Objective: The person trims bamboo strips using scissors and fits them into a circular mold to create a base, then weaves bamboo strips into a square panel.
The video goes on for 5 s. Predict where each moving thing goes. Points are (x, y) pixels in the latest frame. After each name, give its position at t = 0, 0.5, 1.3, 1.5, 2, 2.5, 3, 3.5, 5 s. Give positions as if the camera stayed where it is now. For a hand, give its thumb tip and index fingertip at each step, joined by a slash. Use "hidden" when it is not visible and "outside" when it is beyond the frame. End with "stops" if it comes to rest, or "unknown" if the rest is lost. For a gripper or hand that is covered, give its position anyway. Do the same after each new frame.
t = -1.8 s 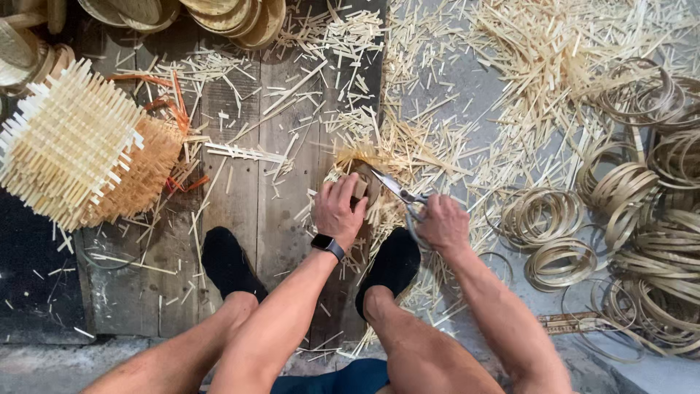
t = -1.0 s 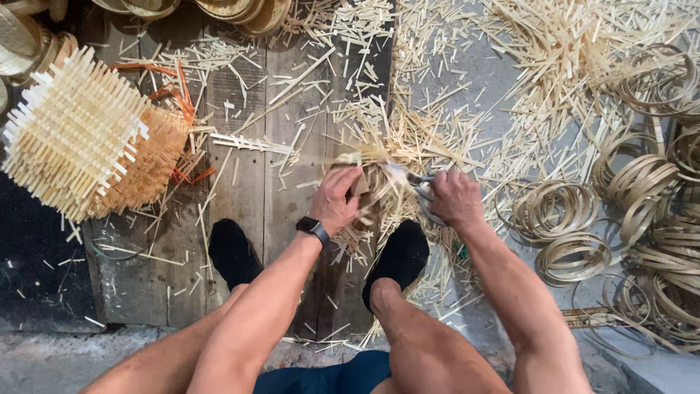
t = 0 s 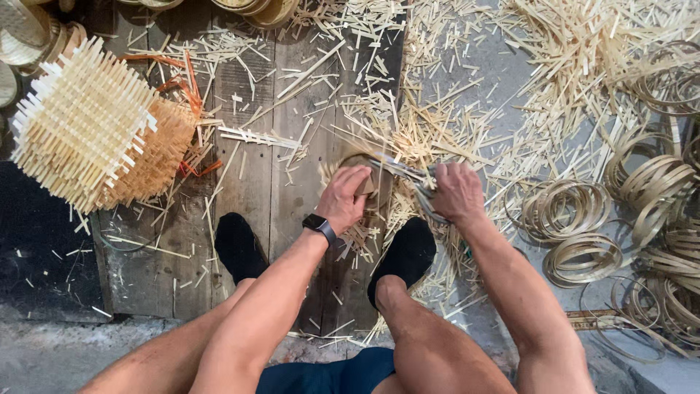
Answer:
metal scissors: (413, 175) (416, 179) (403, 172) (414, 178) (404, 175) (452, 159) (458, 154) stops
round wooden mold with block handle: (359, 178) (357, 176) (359, 182) (362, 183) (361, 184) (366, 187) (371, 191) (366, 188) (385, 191)
small round woven bamboo tray: (359, 180) (357, 176) (359, 183) (360, 184) (361, 185) (365, 188) (371, 193) (367, 192) outside
left hand: (360, 193)/(368, 168) (366, 192)/(360, 163) (372, 194)/(376, 167) (372, 194)/(359, 163) (360, 199)/(374, 174) (379, 205)/(370, 171) (356, 178)/(349, 169) (341, 186)/(344, 187) (201, 1)/(241, 34)
right hand: (431, 185)/(444, 174) (433, 186)/(446, 182) (424, 184)/(438, 175) (432, 188)/(450, 182) (420, 192)/(440, 174) (447, 195)/(478, 176) (394, 182)/(396, 184) (392, 200)/(389, 203) (398, 190)/(393, 195)

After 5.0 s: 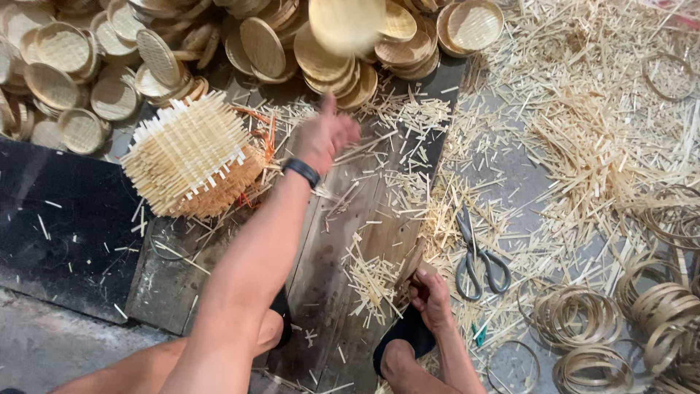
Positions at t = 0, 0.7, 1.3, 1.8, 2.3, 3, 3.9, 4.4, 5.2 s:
round wooden mold with block handle: (411, 269) (396, 245) (395, 254) (393, 253) hidden hidden hidden hidden hidden
small round woven bamboo tray: (348, 20) (387, 25) (387, 25) (387, 25) hidden hidden hidden hidden hidden
woven bamboo panel: (188, 146) (188, 146) (188, 146) (206, 141) (377, 233) (389, 253) (379, 245) (407, 252) (407, 252)
thin bamboo ring: (512, 367) (512, 367) (512, 367) (512, 367) (512, 367) (512, 367) (534, 378) (585, 355) outside
left hand: (323, 103)/(340, 127) (388, 246)/(395, 232) (222, 161)/(205, 156) (166, 166)/(165, 169) (334, 222)/(326, 211) (366, 249)/(359, 233) (368, 247)/(341, 213) (437, 275)/(436, 254) (425, 233)/(416, 289)
right hand: (423, 271)/(418, 275) (405, 258)/(405, 237) (412, 262)/(407, 253) (408, 261)/(403, 253) (434, 251)/(421, 248) (415, 266)/(419, 258) (523, 365)/(536, 367) (542, 360)/(547, 357) (442, 296)/(442, 296)

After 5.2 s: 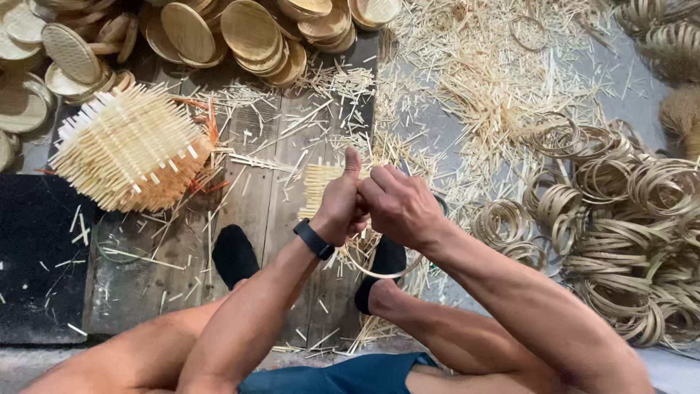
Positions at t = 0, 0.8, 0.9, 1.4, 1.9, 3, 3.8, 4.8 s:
thin bamboo ring: (381, 239) (327, 189) (327, 187) (335, 188) (335, 190) (334, 194) (332, 194) (328, 192)
left hand: (346, 150)/(351, 200) (326, 153)/(317, 166) (324, 152)/(313, 166) (320, 163)/(312, 178) (315, 186)/(313, 185) (309, 202)/(301, 208) (306, 199)/(301, 193) (306, 197)/(301, 196)
right hand: (371, 196)/(371, 194) (360, 152)/(377, 178) (360, 155)/(375, 182) (364, 159)/(376, 180) (363, 193)/(364, 193) (356, 205)/(361, 202) (354, 197)/(358, 195) (358, 193)/(362, 197)

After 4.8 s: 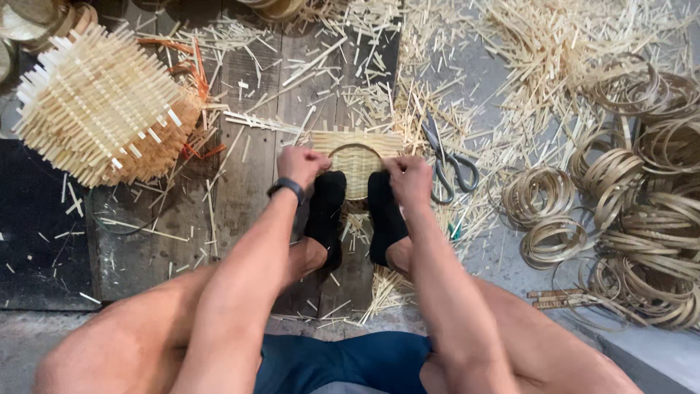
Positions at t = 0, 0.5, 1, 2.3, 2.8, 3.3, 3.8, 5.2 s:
metal scissors: (442, 155) (442, 155) (442, 155) (437, 169) (414, 174) stops
woven bamboo panel: (355, 164) (365, 170) (363, 168) (370, 168) (370, 160) (369, 161) (367, 164) (364, 166)
left hand: (327, 162)/(321, 160) (362, 136)/(364, 138) (364, 137)/(354, 145) (365, 179)/(379, 157) (375, 173)/(373, 152) (373, 175)/(373, 154) (365, 177)/(372, 153) (376, 187)/(378, 161)
right hand: (389, 162)/(393, 166) (352, 193)/(347, 207) (382, 160)/(384, 161) (436, 202)/(443, 195) (416, 195)/(437, 183) (423, 182)/(438, 180) (431, 182)/(444, 182) (426, 190)/(441, 184)

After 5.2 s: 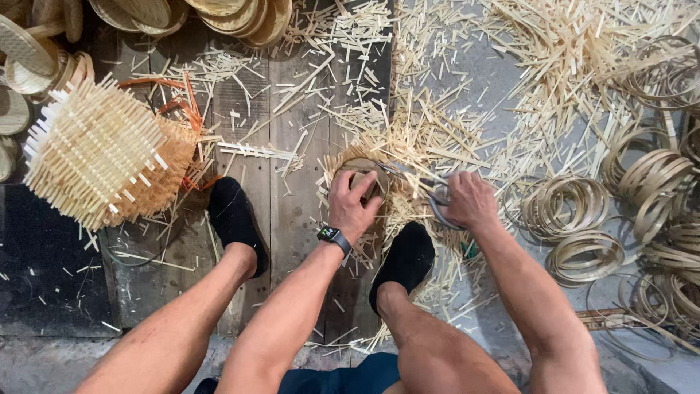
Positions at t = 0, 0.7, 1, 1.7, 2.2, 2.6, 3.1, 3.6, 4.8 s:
metal scissors: (418, 177) (416, 181) (412, 181) (401, 180) (414, 184) (477, 208) (487, 157) (476, 161) (476, 161)
round wooden mold with block handle: (362, 182) (364, 186) (366, 188) (363, 188) (365, 192) (363, 184) (363, 184) (373, 199) (374, 195)
woven bamboo panel: (360, 180) (364, 185) (366, 188) (363, 189) (364, 193) (363, 186) (363, 185) (373, 200) (373, 197)
thin bamboo ring: hidden hidden hidden (363, 188) (364, 192) (363, 184) (363, 184) (373, 199) (373, 196)
heap of bamboo offcuts: (424, 137) (424, 137) (424, 137) (424, 137) (424, 137) (424, 137) (459, 94) (568, 51) (568, 51)
left hand: (375, 200)/(374, 174) (365, 203)/(374, 177) (380, 205)/(382, 177) (364, 200)/(379, 184) (355, 203)/(374, 187) (378, 199)/(358, 168) (377, 200)/(355, 170) (363, 185)/(356, 175) (359, 212)/(360, 210)
right hand: (435, 197)/(454, 188) (440, 194)/(448, 185) (421, 197)/(443, 184) (422, 205)/(442, 181) (426, 196)/(449, 193) (472, 226)/(484, 233) (475, 164)/(485, 172) (421, 195)/(424, 185) (395, 206)/(395, 211)

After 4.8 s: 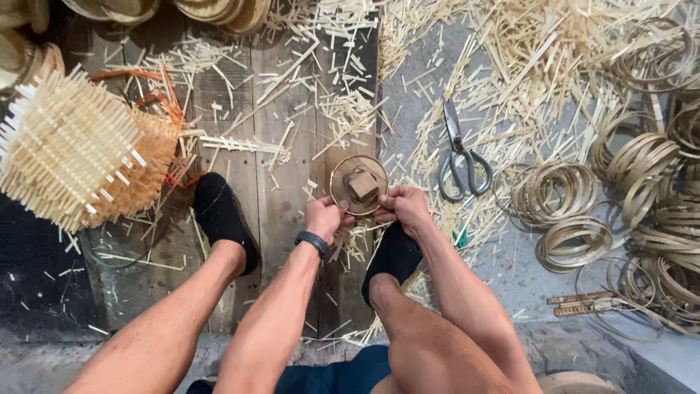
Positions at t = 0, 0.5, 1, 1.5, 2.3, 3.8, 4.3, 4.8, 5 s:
round wooden mold with block handle: (360, 184) (365, 193) (385, 193) (380, 199) (350, 183) hidden hidden hidden hidden
woven bamboo panel: (359, 186) (350, 184) (333, 202) outside outside hidden hidden hidden hidden
thin bamboo ring: (359, 185) (350, 184) (333, 202) outside outside hidden hidden hidden hidden
woven bamboo panel: (68, 142) (68, 142) (68, 142) (68, 142) (68, 142) (343, 175) (335, 170) (337, 162) (337, 162)
bundle of bamboo rings: (573, 243) (573, 243) (573, 243) (573, 243) (573, 243) (573, 243) (573, 243) (615, 237) (558, 237)
left hand: (346, 202)/(347, 200) (359, 176)/(359, 163) (331, 169)/(328, 168) outside (195, 138)/(146, 112) (313, 180)/(307, 172) (307, 180)/(301, 167) (273, 162)/(268, 155) (270, 155)/(265, 150)
right hand: (381, 194)/(382, 199) (363, 194)/(368, 191) (402, 197)/(394, 191) (395, 198)/(388, 195) (370, 188)/(366, 185) (371, 179)/(377, 172) (384, 172)/(393, 161) (562, 239)/(573, 243) (522, 241)/(519, 236)

